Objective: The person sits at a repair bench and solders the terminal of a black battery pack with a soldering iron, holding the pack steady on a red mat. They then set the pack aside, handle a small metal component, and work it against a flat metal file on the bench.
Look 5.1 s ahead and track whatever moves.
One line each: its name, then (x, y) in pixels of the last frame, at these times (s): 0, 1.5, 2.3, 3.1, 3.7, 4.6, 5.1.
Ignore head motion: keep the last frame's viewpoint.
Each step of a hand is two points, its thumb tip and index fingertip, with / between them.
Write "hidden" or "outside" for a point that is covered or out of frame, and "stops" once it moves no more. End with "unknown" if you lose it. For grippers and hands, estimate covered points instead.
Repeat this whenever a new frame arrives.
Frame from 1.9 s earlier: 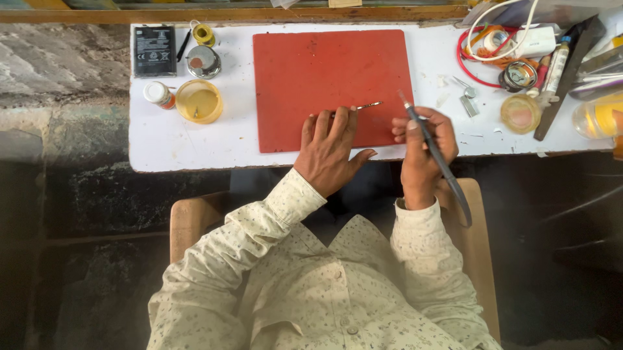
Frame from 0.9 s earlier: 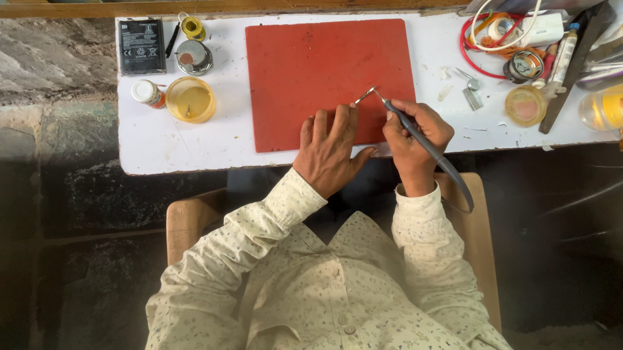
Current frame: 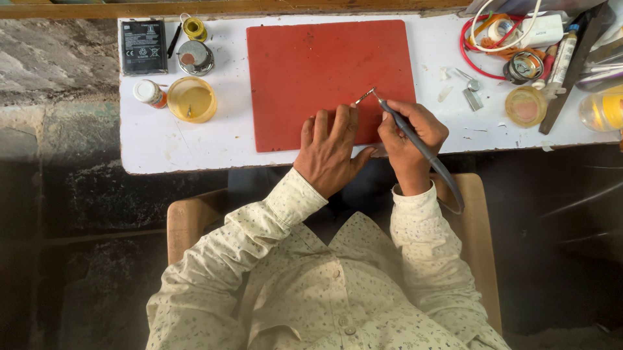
gray soldering iron: (407, 129) (409, 133) (407, 133) (439, 118) (443, 140) (395, 137) (394, 136)
right hand: (388, 111)/(391, 102) (387, 113)/(391, 104) (385, 114)/(388, 105) (415, 98)/(421, 88) (422, 121)/(425, 111) (377, 122)/(378, 112) (377, 121)/(378, 112)

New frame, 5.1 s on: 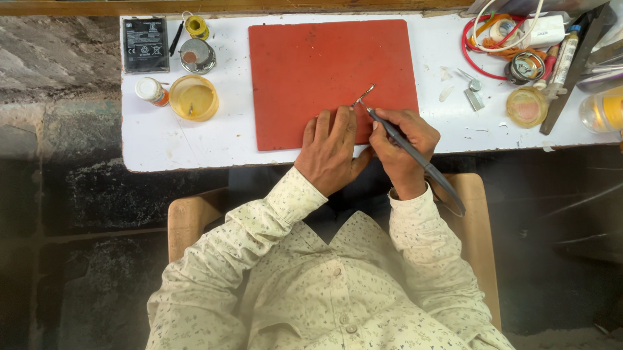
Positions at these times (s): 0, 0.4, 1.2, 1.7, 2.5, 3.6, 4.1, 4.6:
gray soldering iron: (395, 135) (396, 136) (404, 134) (411, 124) (416, 124) (409, 129) (403, 131) (415, 129)
right hand: (378, 120)/(379, 111) (377, 120)/(379, 110) (385, 116)/(387, 107) (391, 109)/(392, 100) (395, 110)/(395, 101) (386, 115)/(386, 106) (383, 116)/(383, 106) (395, 112)/(396, 104)

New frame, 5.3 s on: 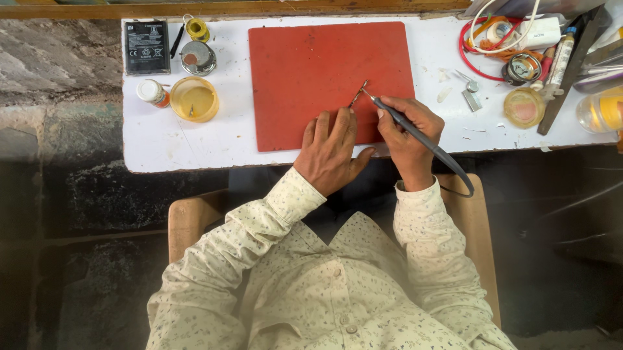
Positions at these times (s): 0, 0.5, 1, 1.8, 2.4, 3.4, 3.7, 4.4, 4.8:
gray soldering iron: (403, 122) (403, 121) (408, 118) (405, 117) (406, 116) (399, 131) (398, 131) (383, 128) (398, 127)
left hand: (371, 151)/(347, 113) (371, 151)/(347, 113) (371, 151)/(348, 113) (371, 151)/(348, 113) (371, 152)/(348, 112) (367, 152)/(350, 122) (368, 153)/(349, 123) (363, 149)/(348, 121) (320, 101)/(311, 100)
right hand: (382, 109)/(383, 97) (381, 108)/(383, 97) (388, 103)/(392, 92) (382, 104)/(384, 93) (384, 103)/(386, 91) (376, 117)/(377, 108) (376, 116)/(376, 107) (367, 114)/(365, 90) (382, 112)/(384, 88)

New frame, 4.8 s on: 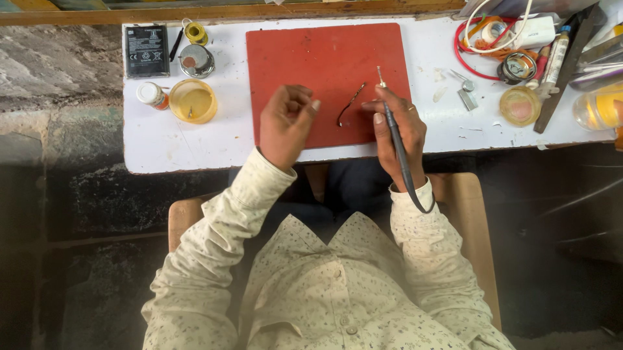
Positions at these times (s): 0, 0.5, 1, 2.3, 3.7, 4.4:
gray soldering iron: (393, 126) (397, 126) (411, 121) (417, 114) (393, 113) (392, 110)
left hand: (317, 102)/(307, 101) (337, 119)/(345, 110) (326, 95)/(331, 81) (331, 104)/(327, 108) (338, 112)/(334, 114) (336, 108)/(331, 111)
right hand: (377, 111)/(378, 88) (383, 112)/(385, 87) (397, 107)/(400, 82) (400, 96)/(398, 82) (362, 110)/(372, 94) (366, 96)/(373, 87)

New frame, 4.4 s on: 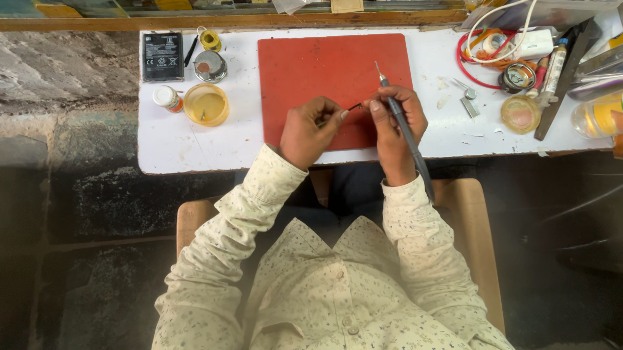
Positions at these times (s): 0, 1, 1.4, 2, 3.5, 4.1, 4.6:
gray soldering iron: (399, 115) (399, 118) (400, 118) (414, 107) (445, 158) (414, 194) (435, 193)
left hand: (344, 113)/(339, 116) (333, 104)/(330, 115) stops
right hand: (374, 101)/(380, 93) (376, 104)/(380, 94) (377, 105)/(381, 94) (415, 104)/(406, 85) (436, 141)/(422, 152) (405, 180)/(405, 164) (413, 179)/(414, 168)

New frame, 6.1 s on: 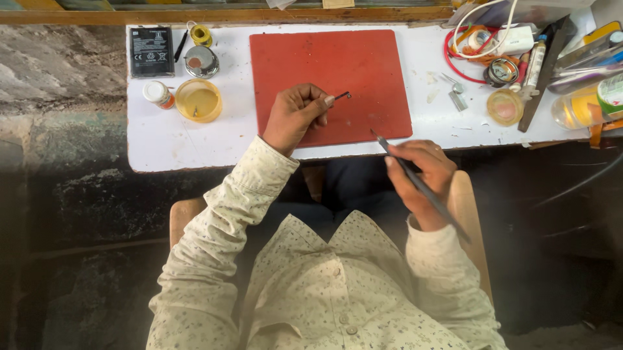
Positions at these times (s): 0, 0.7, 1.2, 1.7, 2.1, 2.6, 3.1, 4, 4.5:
gray soldering iron: (409, 172) hidden hidden hidden hidden outside outside outside outside
thin black circuit strip: (336, 98) (336, 99) (335, 102) (329, 104) (327, 106) (313, 108) (309, 108) (313, 109) (317, 110)
left hand: (329, 99)/(327, 107) (328, 101)/(327, 107) (327, 102)/(326, 108) (321, 106)/(320, 110) (316, 107)/(317, 111) (304, 109)/(305, 114) (299, 109)/(301, 114) (303, 109)/(306, 115) (306, 112)/(310, 113)
right hand: (392, 158)/(396, 148) outside unknown

